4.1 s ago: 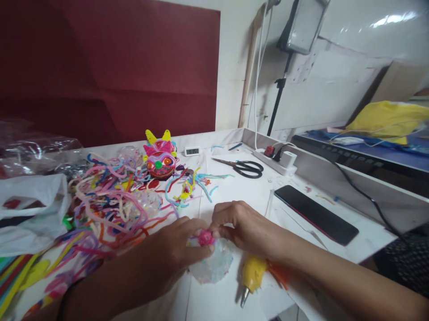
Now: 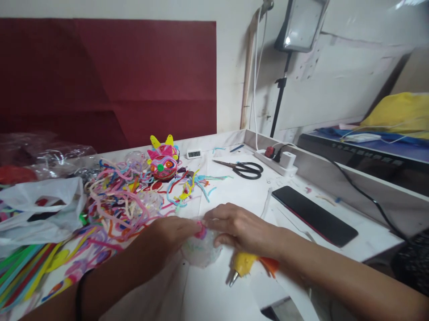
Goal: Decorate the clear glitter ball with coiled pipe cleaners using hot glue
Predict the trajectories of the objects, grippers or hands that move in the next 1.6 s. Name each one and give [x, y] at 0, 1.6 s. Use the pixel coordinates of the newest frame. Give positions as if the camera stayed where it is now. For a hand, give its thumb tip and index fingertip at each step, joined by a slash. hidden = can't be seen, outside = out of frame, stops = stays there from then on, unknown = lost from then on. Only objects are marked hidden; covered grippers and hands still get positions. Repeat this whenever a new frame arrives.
yellow hot glue gun: [247, 262] [254, 249]
left hand: [193, 237]/[203, 235] [183, 228]/[202, 235]
right hand: [211, 248]/[199, 230] [273, 254]/[270, 256]

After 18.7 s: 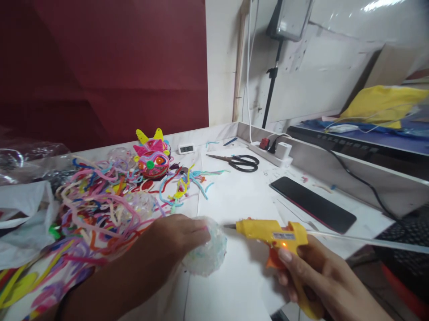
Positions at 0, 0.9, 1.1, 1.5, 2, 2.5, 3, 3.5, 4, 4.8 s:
clear glitter ball: [206, 251] [204, 251] [202, 253] [201, 253] [200, 255] [202, 254] [202, 255] [202, 258] stops
left hand: [201, 241]/[209, 243] [199, 236]/[204, 246] [200, 236]/[206, 246] [198, 235]/[206, 247] [199, 240]/[207, 248] [198, 238]/[205, 247] [189, 236]/[201, 233] [191, 237]/[200, 233] [191, 236]/[202, 232] [193, 235]/[201, 232]
right hand: [274, 241]/[279, 255] [243, 268]/[224, 252] [227, 263]/[208, 249] [220, 264]/[206, 244] [217, 262]/[203, 245] [221, 239]/[216, 247] [211, 233]/[211, 242] [205, 235]/[216, 250] [204, 237]/[213, 250] [201, 236]/[212, 250]

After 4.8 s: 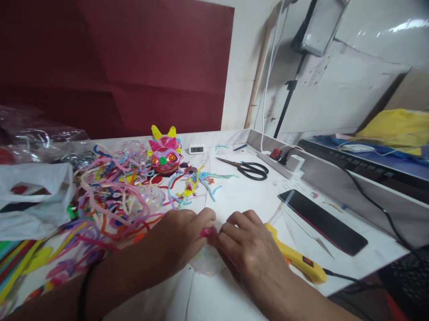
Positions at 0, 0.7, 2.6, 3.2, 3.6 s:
clear glitter ball: [208, 255] [207, 255] [213, 247] [208, 245] [211, 248]
yellow hot glue gun: [287, 251] [287, 251] [287, 251] [295, 238] [305, 233]
left hand: [202, 233]/[209, 231] [198, 227]/[203, 235] [199, 237]/[211, 211] [186, 244]/[206, 213] [186, 250]/[207, 215]

